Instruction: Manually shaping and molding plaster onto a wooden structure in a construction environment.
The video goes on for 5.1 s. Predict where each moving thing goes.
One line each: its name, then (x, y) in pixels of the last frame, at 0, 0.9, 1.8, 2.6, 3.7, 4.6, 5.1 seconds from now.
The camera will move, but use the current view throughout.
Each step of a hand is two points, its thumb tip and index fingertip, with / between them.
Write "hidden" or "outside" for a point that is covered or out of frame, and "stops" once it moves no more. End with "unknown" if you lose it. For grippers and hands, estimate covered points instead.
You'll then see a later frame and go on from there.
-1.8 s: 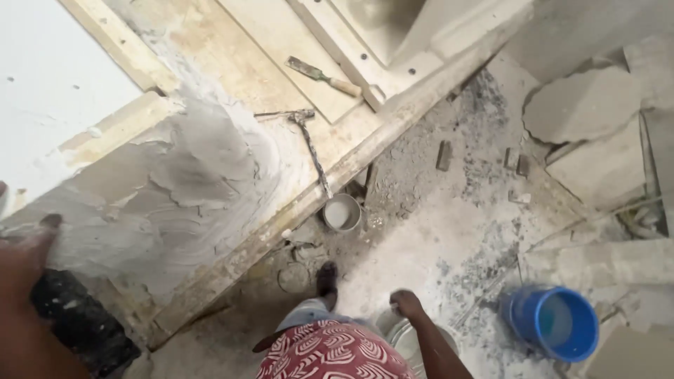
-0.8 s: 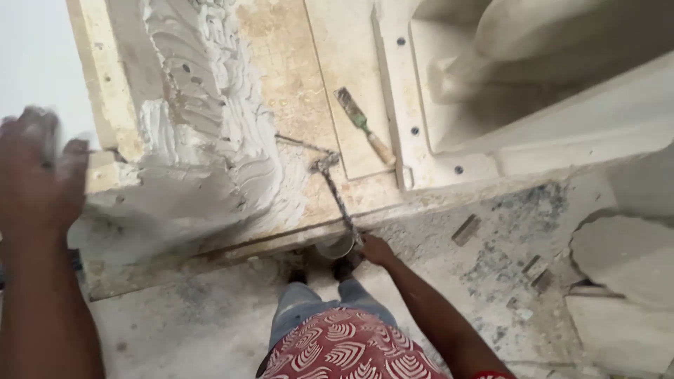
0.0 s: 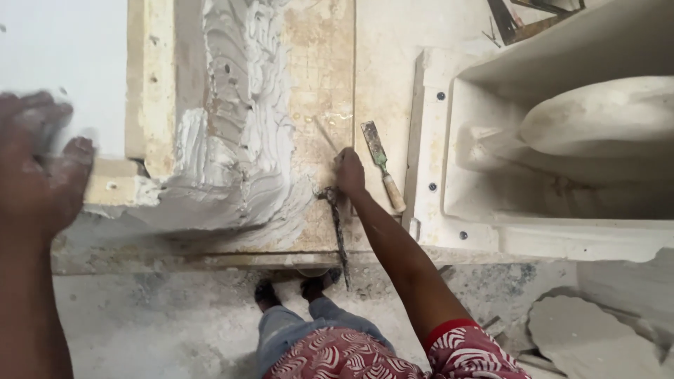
metal hammer: (338, 231) (338, 231) (338, 231) (348, 224) (356, 313) (339, 307) (326, 313)
green chisel with wooden handle: (382, 167) (382, 167) (303, 273) (231, 338) (170, 278) (84, 121) (78, 154)
thin metal blade: (329, 140) (355, 175) (377, 267) stops
left hand: (78, 146)/(62, 128) (46, 139)/(32, 120) (314, 306)/(305, 283) (235, 365)/(213, 341) (153, 357)/(121, 349) outside outside
right hand: (336, 156)/(340, 156) (354, 197)/(357, 203) (352, 260)/(347, 265) (352, 265)/(358, 258) (339, 323)/(347, 336) (327, 328)/(335, 335) (316, 332)/(325, 339)

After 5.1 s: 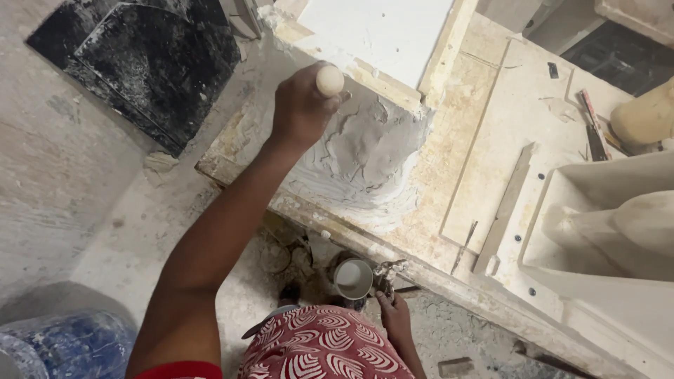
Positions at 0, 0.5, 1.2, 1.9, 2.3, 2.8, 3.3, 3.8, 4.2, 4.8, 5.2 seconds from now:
metal hammer: (386, 287) (385, 292) (376, 298) (374, 294) (371, 299) (370, 303) (367, 303) (365, 307) (369, 301) (416, 226) (454, 154)
green chisel with wooden handle: (324, 86) (318, 97) (322, 113) (319, 106) (324, 105) (321, 104) (318, 106) (325, 100) (327, 92) (337, 91) (328, 98)
left hand: (350, 95)/(335, 87) (343, 103)/(327, 89) (340, 110)/(329, 98) (330, 114)/(323, 98) (335, 115)/(331, 94) (336, 108)/(332, 92) (330, 105)/(318, 87) (340, 108)/(330, 96) (336, 103)/(327, 90) (355, 90)/(347, 81) (350, 92)/(345, 87)
right hand: (379, 292)/(380, 304) (376, 295)/(381, 310) (370, 308)/(374, 315) (369, 304)/(373, 309) (365, 308)/(371, 315) (364, 314)/(370, 318) (364, 315)/(371, 322) (363, 318)/(370, 322) (365, 312)/(372, 317) (406, 236)/(402, 246) (431, 169)/(422, 165)

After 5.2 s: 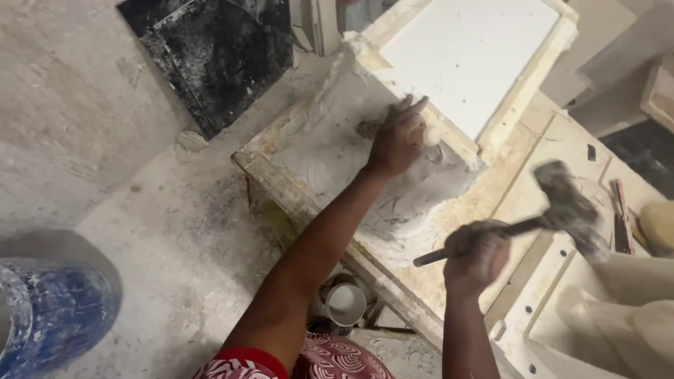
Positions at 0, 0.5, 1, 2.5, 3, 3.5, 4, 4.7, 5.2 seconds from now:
metal hammer: (516, 228) (473, 191) (475, 198) (454, 195) (420, 323) (426, 279) (441, 304) stops
green chisel with wooden handle: (398, 133) (398, 133) (398, 133) (395, 134) (339, 216) (264, 266) (362, 234) (414, 206) (437, 193)
left hand: (421, 134)/(418, 128) (415, 136)/(420, 132) (419, 137)/(421, 134) (421, 141)/(421, 138) (353, 222)/(351, 203) (267, 266)/(266, 252) (358, 279)/(359, 256) (265, 305)/(262, 297) unknown
right hand: (495, 238)/(483, 230) (460, 201)/(449, 209) (456, 205)/(447, 209) (446, 202)/(437, 212) (417, 330)/(413, 341) (421, 287)/(428, 280) (385, 270)/(356, 259) (412, 249)/(428, 227) (440, 231)/(448, 207)

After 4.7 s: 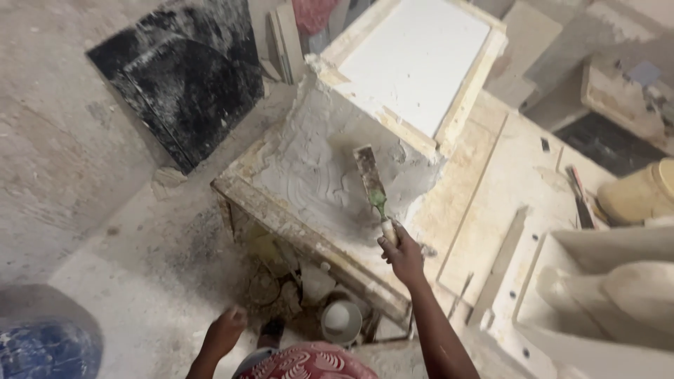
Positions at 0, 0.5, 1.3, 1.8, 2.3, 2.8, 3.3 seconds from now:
green chisel with wooden handle: (378, 200) (395, 184) (399, 193) (386, 186) (385, 180) (383, 175) (381, 164)
right hand: (381, 239)/(394, 219) (403, 218)/(408, 195) (406, 226)/(411, 204) (396, 218)/(400, 197) (395, 211)/(398, 191) (394, 207)/(396, 188) (392, 196)/(393, 178)

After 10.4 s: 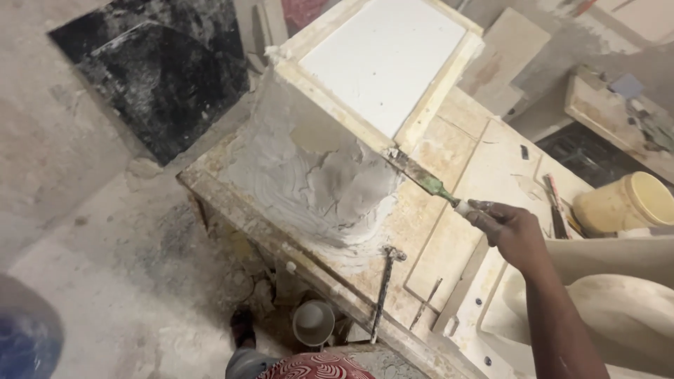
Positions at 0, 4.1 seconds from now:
green chisel with wooden handle: (437, 189) (331, 164)
left hand: (193, 366)/(195, 357) (207, 378)/(206, 377)
right hand: (470, 215)/(471, 207) (345, 199)/(345, 174)

